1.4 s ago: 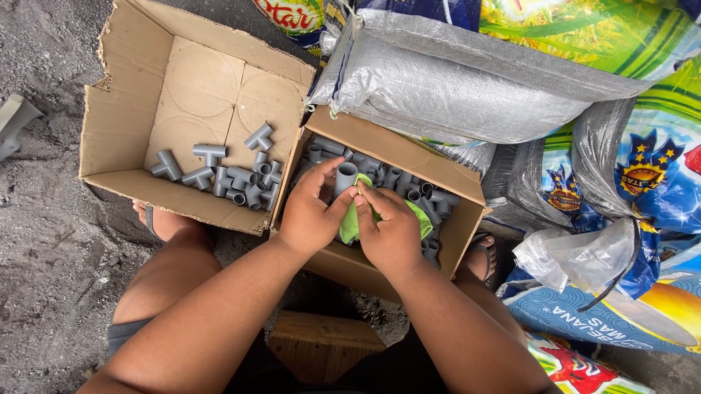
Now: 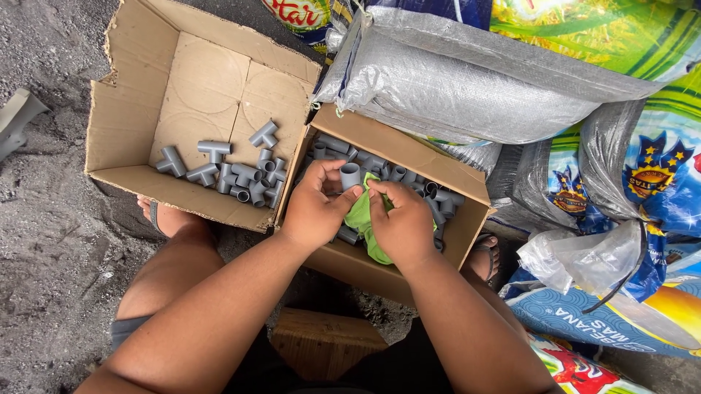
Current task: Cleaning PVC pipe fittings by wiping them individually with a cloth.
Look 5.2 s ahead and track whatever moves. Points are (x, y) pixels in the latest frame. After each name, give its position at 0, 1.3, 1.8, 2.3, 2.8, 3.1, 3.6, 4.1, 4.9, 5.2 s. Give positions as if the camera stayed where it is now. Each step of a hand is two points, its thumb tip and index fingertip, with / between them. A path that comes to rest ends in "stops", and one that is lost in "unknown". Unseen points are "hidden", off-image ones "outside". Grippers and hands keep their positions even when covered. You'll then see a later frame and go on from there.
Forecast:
grey PVC tee fitting: (350, 178) (346, 171) (363, 189) (339, 168) (343, 169) (345, 169) (346, 172) (357, 186) (364, 200) (359, 184)
lime green cloth: (370, 222) (397, 217) (376, 227) (390, 209) (390, 210) (394, 209) (395, 211) (401, 211) (411, 219) (404, 219)
left hand: (352, 186)/(339, 164) (352, 177)/(337, 160) (368, 201)/(355, 175) (345, 176)/(328, 156) (350, 179)/(332, 158) (347, 179)/(332, 154) (348, 182)/(334, 159) (362, 195)/(351, 168) (368, 210)/(356, 182) (364, 195)/(349, 173)
right hand: (373, 189)/(369, 182) (368, 200)/(357, 189) (381, 186)/(381, 178) (353, 217)/(357, 171) (342, 223)/(361, 166) (340, 222)/(363, 164) (340, 226)/(363, 166) (348, 222)/(372, 162) (356, 239)/(384, 179) (354, 243)/(379, 181)

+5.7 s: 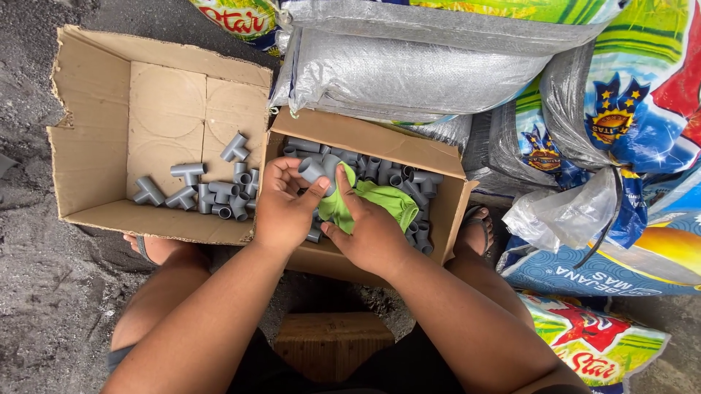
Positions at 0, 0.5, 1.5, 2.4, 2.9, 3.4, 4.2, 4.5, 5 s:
grey PVC tee fitting: (321, 172) (323, 171) (322, 170) (346, 194) (365, 173) (343, 174) (355, 165) (352, 167) (340, 177)
lime green cloth: (375, 204) (363, 210) (349, 205) (350, 229) (352, 218) (345, 214) stops
left hand: (321, 180)/(298, 165) (328, 183)/(296, 167) (321, 178)/(302, 158) (356, 218)/(348, 186) (334, 182)/(346, 178) (313, 179)/(327, 170) (327, 182)/(331, 170) (324, 179)/(326, 168) (327, 178)/(333, 173)
right hand: (325, 229)/(342, 168) (332, 218)/(346, 168) (351, 185)/(347, 152) (345, 179)/(349, 175) (364, 162)/(372, 157) (339, 185)/(354, 155) (360, 172)/(370, 146) (357, 177)/(367, 153) (343, 187)/(352, 158)

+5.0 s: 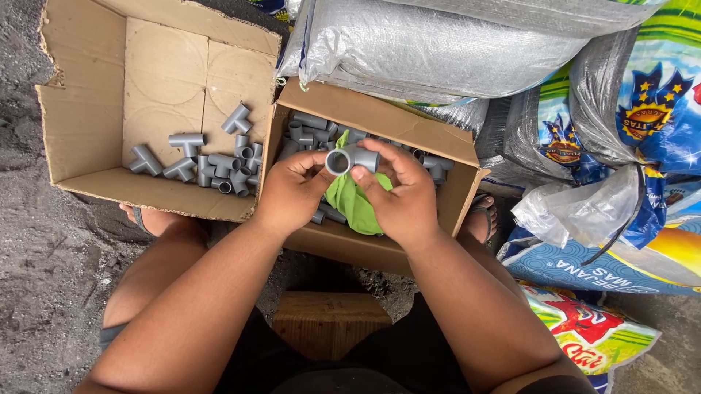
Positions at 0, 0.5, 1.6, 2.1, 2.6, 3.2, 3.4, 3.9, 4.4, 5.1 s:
grey PVC tee fitting: (352, 161) (355, 162) (353, 156) (340, 182) (347, 165) (352, 160) (351, 162) (339, 175) (343, 167) (353, 174)
left hand: (337, 161)/(343, 156) (340, 164)/(347, 157) (325, 162)/(333, 151) (324, 163)/(333, 154) (329, 162)/(329, 158) (325, 161)/(332, 155) (325, 159)/(332, 152) (326, 160)/(333, 153) (327, 160)/(327, 151) (336, 177)/(340, 162)
right hand: (355, 171)/(366, 141) (362, 168)/(370, 139) (363, 151)/(367, 154) (343, 181)/(358, 178) (352, 163)/(362, 163) (359, 157)/(368, 158) (357, 161)/(366, 162) (347, 175)/(355, 169) (351, 169)/(356, 148) (344, 171)/(352, 164)

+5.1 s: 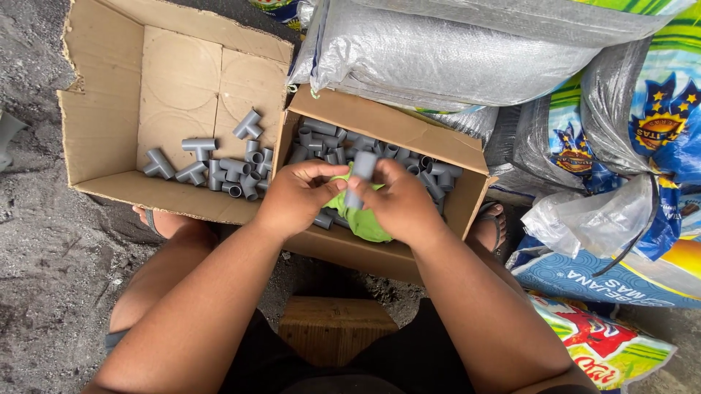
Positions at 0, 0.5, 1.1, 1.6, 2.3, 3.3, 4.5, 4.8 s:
grey PVC tee fitting: (360, 180) (361, 168) (362, 177) (372, 170) (363, 170) (354, 172) (349, 186) (350, 185)
lime green cloth: (363, 214) (365, 211) (366, 216) (366, 217) (364, 217) (388, 209) (399, 201) (373, 207)
left hand: (344, 182)/(348, 168) (342, 180)/(347, 169) (346, 176)/(350, 161) (353, 185)/(357, 173) (346, 184)/(348, 173) (353, 182)/(351, 160) (346, 168)/(356, 180) (343, 165)/(351, 174)
right hand: (352, 176)/(360, 170) (358, 171)/(360, 170) (360, 176)/(362, 174) (374, 166)/(369, 169) (362, 168)/(362, 169) (360, 169)/(357, 169) (359, 203)/(350, 163) (369, 175)/(370, 163)

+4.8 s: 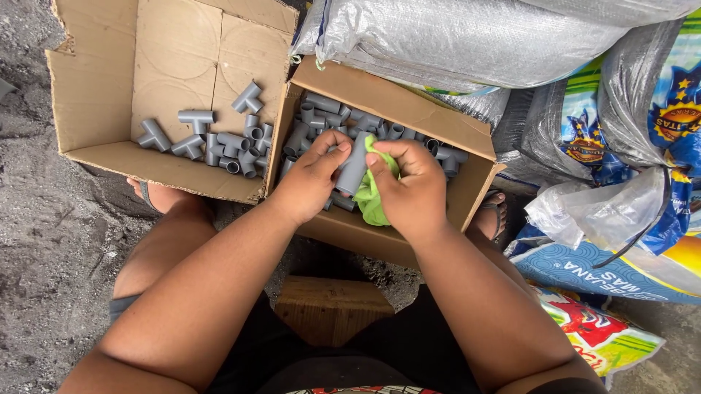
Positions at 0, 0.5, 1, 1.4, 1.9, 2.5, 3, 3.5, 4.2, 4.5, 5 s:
grey PVC tee fitting: (354, 165) (349, 163) (329, 158) (335, 156) (345, 162) (346, 149) (353, 155) (342, 162) (332, 165) (339, 155) (333, 155)
lime green cloth: (377, 188) (393, 178) (364, 177) (394, 180) (386, 181) (399, 174) (396, 178) (399, 175) (362, 189) (361, 188) (349, 180)
left hand: (347, 143)/(355, 153) (331, 133)/(346, 145) (342, 161)/(331, 140) (324, 140)/(320, 142) (329, 146)/(345, 159) (334, 144)/(348, 169) (332, 140)/(338, 167) (326, 141)/(327, 167) (330, 141)/(321, 151) (326, 135)/(331, 145) (318, 131)/(336, 148)
right hand: (375, 155)/(376, 142) (348, 179)/(336, 165) (356, 155)/(345, 139) (347, 172)/(333, 156) (349, 176)/(338, 156) (358, 165)/(363, 156) (348, 171)/(344, 164) (345, 168)/(343, 165) (348, 161)/(341, 154) (350, 162)/(338, 153) (362, 147)/(352, 128)

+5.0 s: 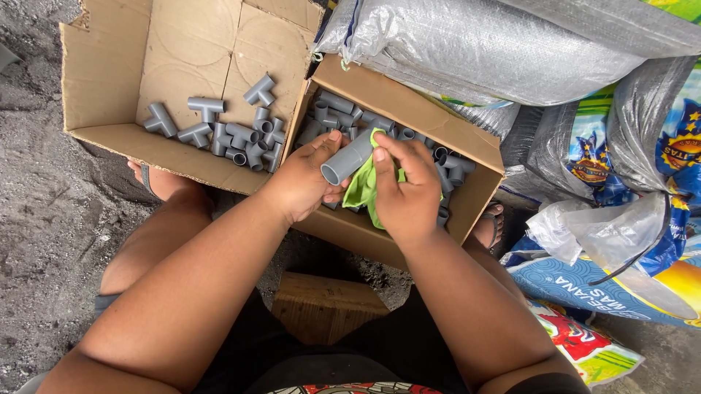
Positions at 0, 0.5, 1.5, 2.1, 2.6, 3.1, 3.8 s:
grey PVC tee fitting: (350, 158) (340, 152) (341, 181) (339, 162) (266, 128) (260, 131) hidden
lime green cloth: (369, 184) (405, 184) (401, 191) (396, 188) (358, 195) (387, 196) (473, 198)
left hand: (338, 132)/(354, 151) (332, 135)/(349, 161) (342, 138)/(337, 164) (315, 128)/(335, 152) (260, 130)/(255, 132) (279, 130)/(269, 131) (355, 173)/(350, 147)
right hand: (385, 152)/(377, 133) (355, 172)/(357, 147) (362, 167)/(341, 165) (347, 180)/(332, 155) (346, 166)/(337, 148) (389, 160)/(387, 149) (538, 176)/(539, 150)

